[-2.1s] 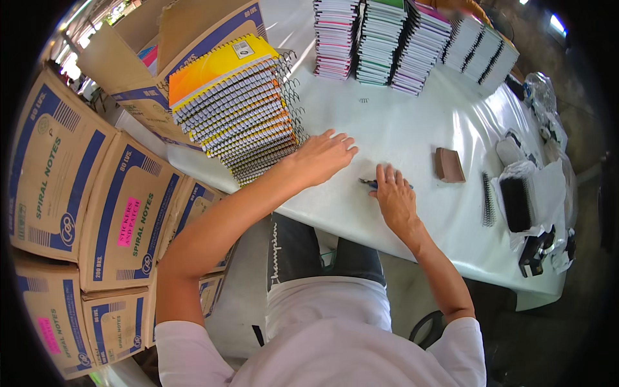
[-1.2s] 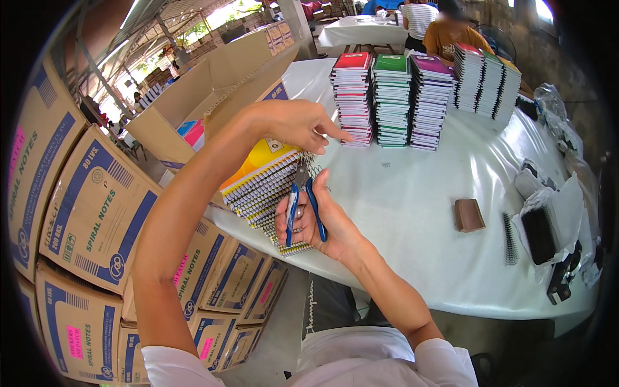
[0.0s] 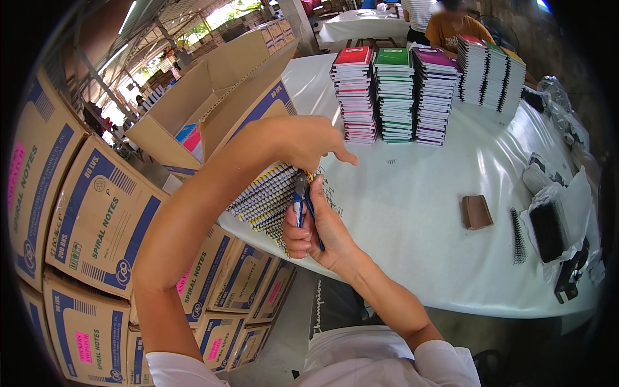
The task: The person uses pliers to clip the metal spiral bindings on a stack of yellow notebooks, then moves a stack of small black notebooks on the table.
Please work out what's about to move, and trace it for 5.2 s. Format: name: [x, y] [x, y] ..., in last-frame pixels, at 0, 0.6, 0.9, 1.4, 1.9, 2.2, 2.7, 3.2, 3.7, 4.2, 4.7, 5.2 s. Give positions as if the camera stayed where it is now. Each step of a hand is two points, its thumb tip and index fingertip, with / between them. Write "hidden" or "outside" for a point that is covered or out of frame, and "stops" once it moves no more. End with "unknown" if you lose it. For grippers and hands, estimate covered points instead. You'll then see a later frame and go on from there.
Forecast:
blue-handled cutting pliers: [302, 201] [301, 204] [304, 205] [305, 205] [305, 206] [307, 211] [312, 209] [308, 213] [314, 214] [312, 223] stops
left hand: [310, 167]/[357, 162] [304, 166]/[343, 167] [304, 163]/[339, 169] [311, 177]/[327, 178] [310, 174]/[328, 175] [309, 173]/[329, 178] [316, 183]/[325, 180] [314, 190]/[329, 185] [316, 188]/[328, 184] [319, 194]/[333, 190] [323, 199]/[337, 192] [322, 207]/[333, 199]
right hand: [325, 176]/[296, 222] [324, 177]/[284, 220] [325, 177]/[288, 218] [324, 181]/[299, 226] [324, 186]/[303, 226] [329, 188]/[290, 224] [332, 189]/[310, 229] [326, 194]/[302, 233] [333, 199]/[309, 234] [331, 205]/[301, 241] [333, 202]/[302, 238] [335, 207]/[307, 240]

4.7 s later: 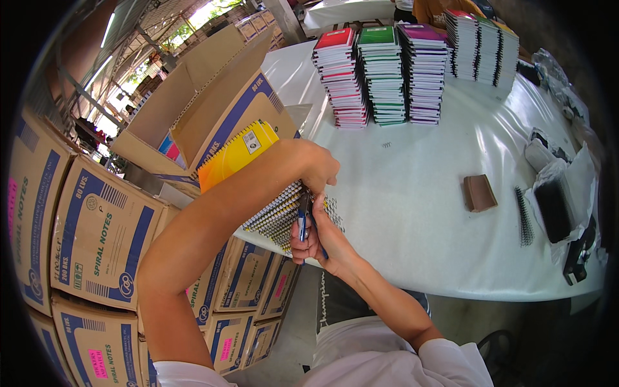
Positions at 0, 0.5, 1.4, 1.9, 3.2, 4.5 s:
blue-handled cutting pliers: [305, 216] [309, 217] [309, 227] [316, 225] [316, 227] [319, 231]
left hand: [315, 192]/[329, 182] [314, 201]/[326, 190] [325, 206]/[325, 192] [323, 198]/[330, 192] [320, 201]/[351, 188] [324, 204]/[355, 191]
right hand: [324, 195]/[296, 234] [328, 199]/[302, 236] [327, 205]/[299, 243] [333, 203]/[303, 240] [332, 203]/[304, 240] [333, 209]/[313, 248]

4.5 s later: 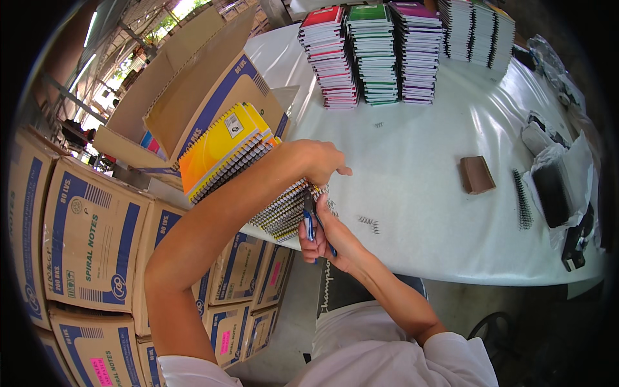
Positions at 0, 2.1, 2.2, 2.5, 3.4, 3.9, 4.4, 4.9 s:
blue-handled cutting pliers: [310, 218] [311, 214] [312, 211] [311, 221] [317, 226] stops
left hand: [315, 188]/[347, 173] [317, 186]/[343, 178] [318, 185]/[343, 178] [317, 186]/[341, 182] [322, 199]/[331, 191] [322, 200]/[334, 192] [325, 196]/[328, 194] [323, 206]/[335, 197]
right hand: [325, 193]/[305, 236] [328, 192]/[299, 229] [328, 192]/[302, 230] [328, 195]/[303, 233] [334, 202]/[310, 239] [334, 204]/[310, 240] stops

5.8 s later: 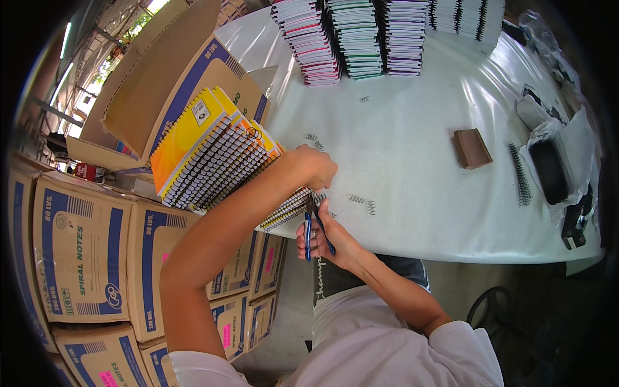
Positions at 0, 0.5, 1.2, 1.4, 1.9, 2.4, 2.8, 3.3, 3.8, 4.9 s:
blue-handled cutting pliers: [312, 219] [313, 219] [312, 227] [314, 225] [311, 230] [314, 227] [314, 229] [311, 228] [313, 228] [417, 185]
left hand: [315, 194]/[322, 183] [311, 191]/[320, 188] [313, 194]/[319, 189] [312, 192]/[320, 188] [312, 192]/[321, 188] [312, 191]/[321, 186] [312, 190]/[322, 185] [311, 189]/[324, 185] [313, 189]/[322, 181] [336, 218]/[351, 191]
right hand: [326, 196]/[304, 233] [327, 197]/[304, 233] [325, 202]/[302, 239] [327, 203]/[312, 239] [326, 203]/[303, 240] [329, 203]/[308, 240] [329, 203]/[306, 239] [328, 201]/[306, 237] [330, 203]/[306, 239] [397, 206]/[417, 174]

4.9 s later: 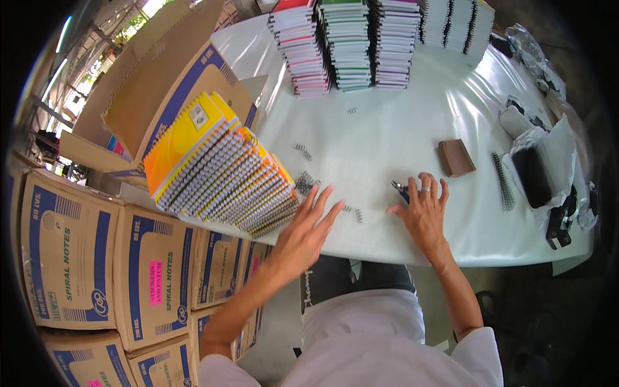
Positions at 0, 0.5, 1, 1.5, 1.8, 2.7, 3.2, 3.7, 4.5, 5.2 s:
bunch of spiral wire clippings: [307, 184] [310, 201] [335, 166] hidden hidden [323, 175] [346, 180] [392, 151] [538, 107] hidden
left hand: [324, 226]/[340, 199] [313, 242]/[292, 217] [332, 245]/[327, 221] [330, 246]/[328, 223] [330, 247]/[332, 225] [328, 242]/[313, 218] [342, 238]/[331, 209] [347, 181]/[338, 152] [339, 216]/[348, 193] [319, 259]/[324, 247]
right hand: [383, 214]/[402, 183] [314, 220]/[308, 194] [343, 122]/[341, 106] [259, 156]/[250, 137] [262, 152]/[260, 138] [311, 176]/[297, 160] [340, 185]/[342, 180] [393, 157]/[391, 151] [528, 106]/[528, 104] [329, 172]/[326, 165]

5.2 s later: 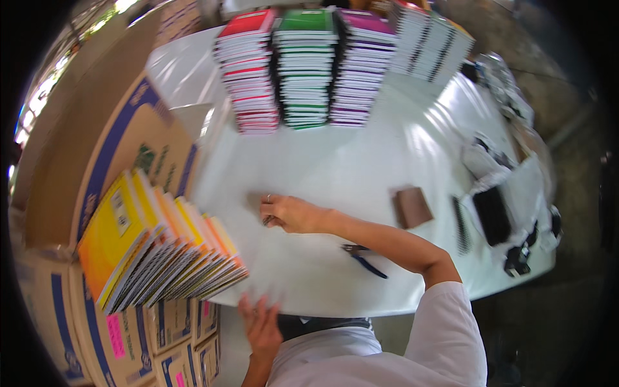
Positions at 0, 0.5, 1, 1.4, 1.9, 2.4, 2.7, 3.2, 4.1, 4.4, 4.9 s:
blue-handled cutting pliers: [361, 254] [361, 254] [359, 256] [358, 257] [328, 292] [252, 287] [247, 282] [255, 283] [240, 289] [246, 280] [240, 277]
stack of yellow spiral notebooks: [155, 247] [155, 247] [151, 243] [160, 237] [171, 230] [182, 220] [184, 215] [186, 208] stops
left hand: [270, 314]/[274, 302] [218, 300]/[183, 297] [227, 293]/[185, 295] [230, 286]/[182, 287] [237, 275]/[186, 284] [242, 270]/[189, 282] unknown
right hand: [275, 222]/[271, 216] [461, 141]/[460, 125] [250, 264]/[232, 245] [380, 278]/[375, 243] [348, 280]/[330, 263] [281, 265]/[256, 265] [270, 256]/[249, 263] [279, 266]/[264, 252] [273, 261]/[251, 264] [274, 259]/[260, 256] [273, 249]/[250, 256]

